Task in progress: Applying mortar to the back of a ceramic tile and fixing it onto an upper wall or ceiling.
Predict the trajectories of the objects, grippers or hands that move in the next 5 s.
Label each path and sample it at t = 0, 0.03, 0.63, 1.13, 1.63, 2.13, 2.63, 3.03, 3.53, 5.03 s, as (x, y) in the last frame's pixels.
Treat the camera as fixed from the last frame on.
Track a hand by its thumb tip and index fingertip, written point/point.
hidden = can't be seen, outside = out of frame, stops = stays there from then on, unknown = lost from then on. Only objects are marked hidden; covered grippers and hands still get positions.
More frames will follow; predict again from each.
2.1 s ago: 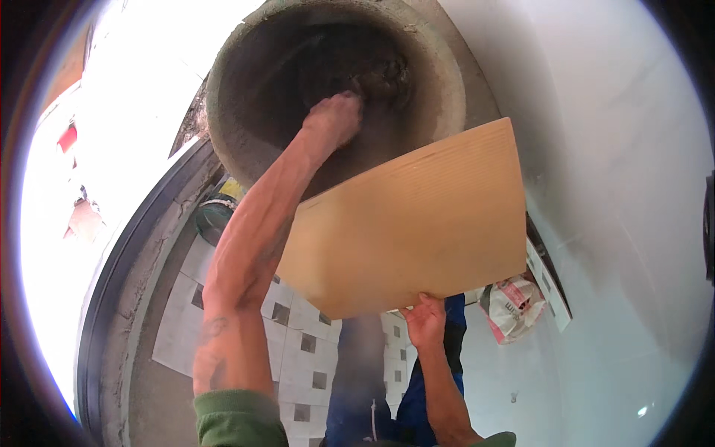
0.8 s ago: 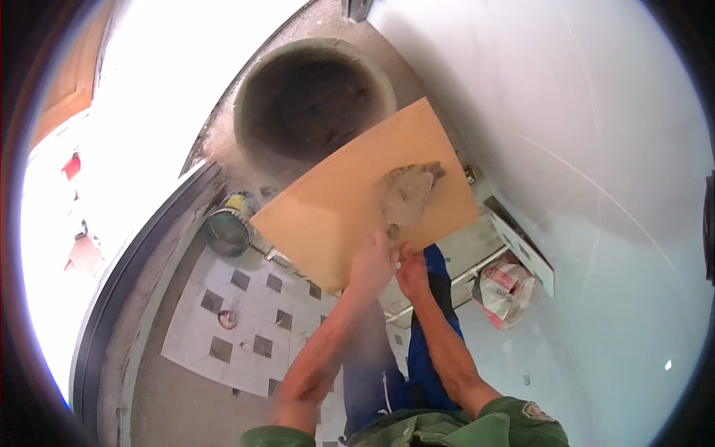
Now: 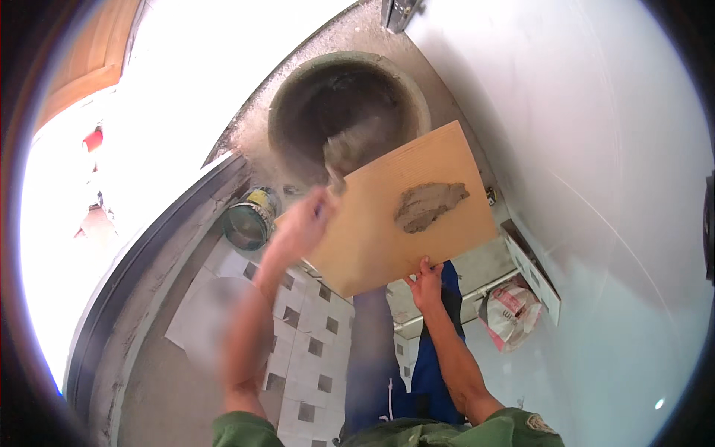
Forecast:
blue-handled trowel: (336, 179) (329, 164) (344, 132) (355, 137) (365, 145) (377, 238) (399, 282) (368, 274) (350, 278) (286, 262)
left hand: (339, 200)/(332, 201) (331, 179)/(322, 181) (334, 144)/(335, 140) (354, 146)/(349, 143) (368, 142)/(361, 151) (376, 260)/(369, 242) (411, 305)/(396, 294) (381, 285)/(367, 283) (355, 279)/(358, 293) (289, 274)/(282, 275)
right hand: (422, 255)/(428, 250) (424, 255)/(429, 251) (420, 265)/(427, 260) (425, 260)/(431, 258) (416, 262)/(423, 254) (429, 250)/(431, 240) (442, 241)/(436, 234) (441, 237)/(431, 231) (438, 238)/(433, 231) (448, 237)/(433, 233)

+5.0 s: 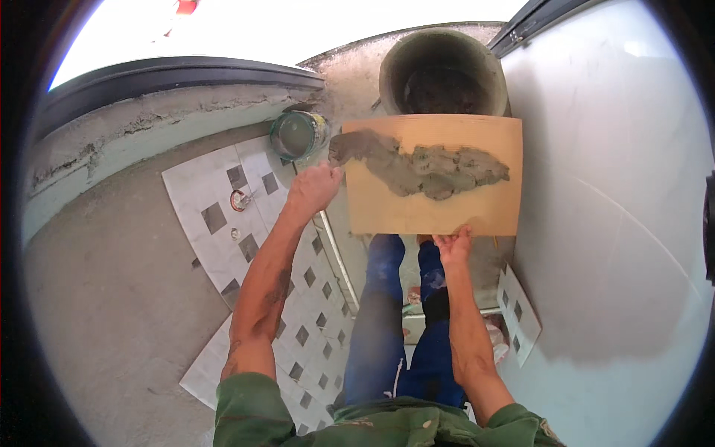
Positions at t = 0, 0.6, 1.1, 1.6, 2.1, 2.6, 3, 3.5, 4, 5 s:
blue-handled trowel: (338, 158) (327, 172) (375, 184) (415, 181) (378, 156) (367, 163) (435, 190) (454, 171) (481, 113) (466, 140)
left hand: (337, 166)/(324, 170) (326, 170)/(321, 184) (370, 180)/(374, 199) (415, 191)/(399, 191) (372, 154)/(362, 156) (362, 160)/(360, 179) (440, 207)/(423, 204) (455, 163)/(438, 156) (479, 112)/(470, 100) (468, 144)/(440, 147)

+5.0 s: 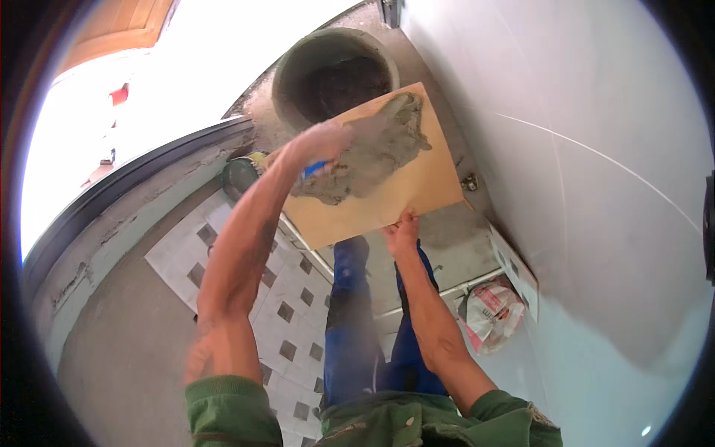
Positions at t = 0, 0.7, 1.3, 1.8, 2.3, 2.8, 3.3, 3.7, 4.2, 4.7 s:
large ceramic tile with tan back: (366, 168) (364, 167) (363, 168) (363, 167) (364, 170) (369, 172) (366, 172) (376, 185) (381, 191) (386, 191)
blue-handled trowel: (357, 133) (342, 159) (300, 172) (330, 203) (326, 217) (369, 221) (374, 236) (317, 86) (336, 108) (354, 114)
left hand: (359, 137)/(337, 151) (333, 174)/(330, 169) (296, 183)/(290, 181) (328, 195)/(327, 211) (315, 214)/(332, 229) (365, 218)/(378, 231) (370, 256)/(365, 246) (311, 100)/(307, 103) (327, 115)/(327, 117) (359, 119)/(350, 126)
right hand: (409, 202)/(404, 202) (412, 201)/(405, 197) (412, 202)/(405, 201) (418, 202)/(405, 201) (422, 205)/(404, 202) (427, 207)/(409, 201) (427, 210)/(409, 207) (417, 222)/(410, 221) (429, 222)/(414, 221) (426, 226)/(417, 222)

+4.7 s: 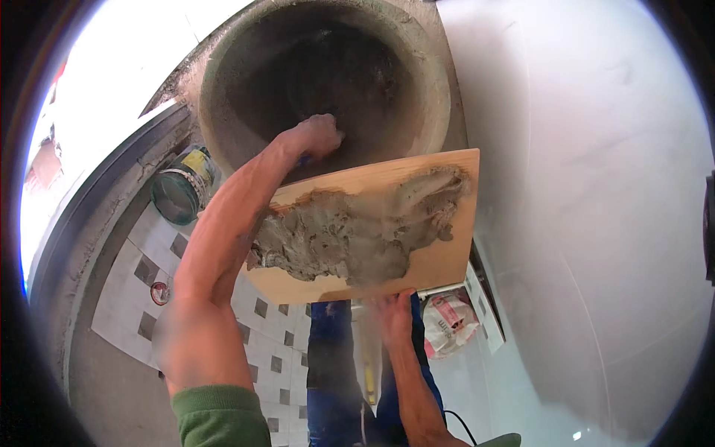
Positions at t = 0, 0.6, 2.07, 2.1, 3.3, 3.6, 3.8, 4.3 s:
large ceramic tile with tan back: (363, 231) (350, 221) (346, 211) (347, 211) (354, 226) stops
blue-handled trowel: (333, 121) (314, 143) (406, 259) (409, 258) (415, 329) (430, 317) (430, 316) (435, 308)
left hand: (340, 132)/(324, 135) (301, 164)/(288, 162) (402, 272)/(383, 270) (404, 264)/(387, 269) (410, 328)/(407, 334) (424, 319)/(422, 320) (426, 325)/(423, 319) (429, 322)/(422, 318)
right hand: (409, 287)/(397, 278) (422, 283)/(396, 264) (416, 257)/(395, 245) (418, 257)/(395, 245) (421, 267)/(407, 264) (423, 267)/(407, 262) (422, 268)/(406, 262) (416, 265)/(398, 259)

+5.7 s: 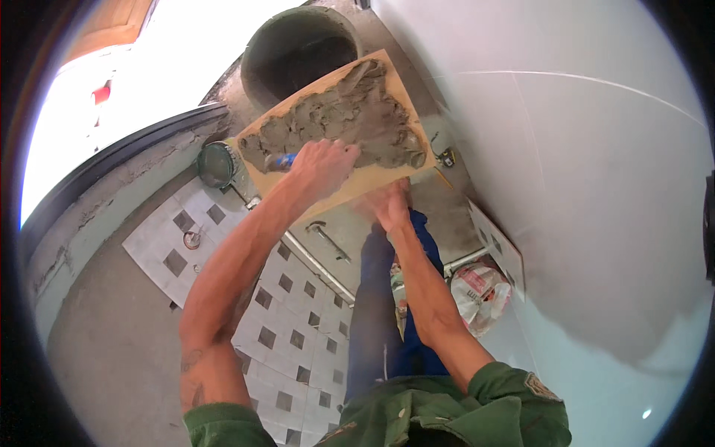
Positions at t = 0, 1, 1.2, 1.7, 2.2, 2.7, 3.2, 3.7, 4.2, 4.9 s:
blue-handled trowel: (363, 150) (320, 180) (334, 181) (360, 191) (343, 187) (309, 214) (295, 211) (282, 223) (303, 189) (354, 159)
left hand: (343, 160)/(344, 148) (314, 186)/(306, 189) (330, 189)/(329, 189) (358, 205)/(357, 197) (336, 188)/(336, 207) (314, 220)/(307, 230) (295, 216)/(289, 218) (284, 227)/(278, 234) (301, 184)/(293, 195) (358, 171)/(348, 171)
right hand: (395, 173)/(379, 169) (397, 172)/(379, 170) (400, 173)/(380, 171) (392, 178)/(390, 172) (396, 175)/(390, 187) (394, 177)/(383, 186) (395, 175)/(376, 175) (400, 176)/(378, 175) (401, 175)/(380, 173) (401, 173)/(381, 169)

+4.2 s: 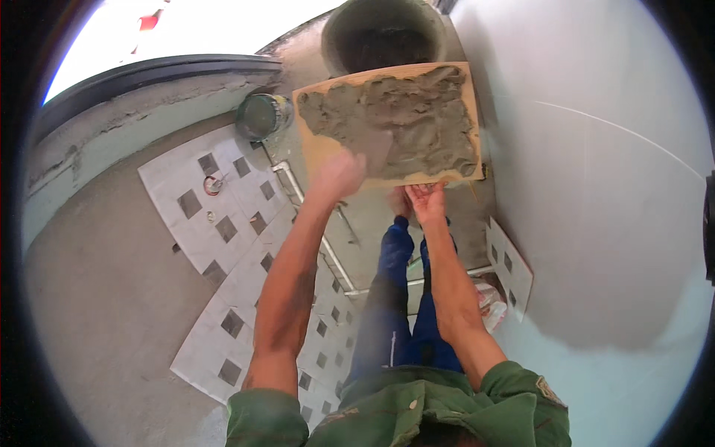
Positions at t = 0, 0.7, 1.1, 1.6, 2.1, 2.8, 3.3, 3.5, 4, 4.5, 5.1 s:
blue-handled trowel: (364, 160) (423, 146) (384, 109) (386, 101) (359, 140) (319, 124) (363, 107) (331, 143) (410, 107) (310, 133) (307, 145)
left hand: (366, 155)/(350, 163) (425, 158)/(413, 155) (382, 106)/(367, 113) (385, 100)/(368, 101) (355, 138)/(347, 149) (313, 120)/(306, 131) (355, 109)/(349, 119) (328, 141)/(323, 149) (418, 121)/(411, 126) (313, 140)/(307, 151) (301, 156)/(301, 162)

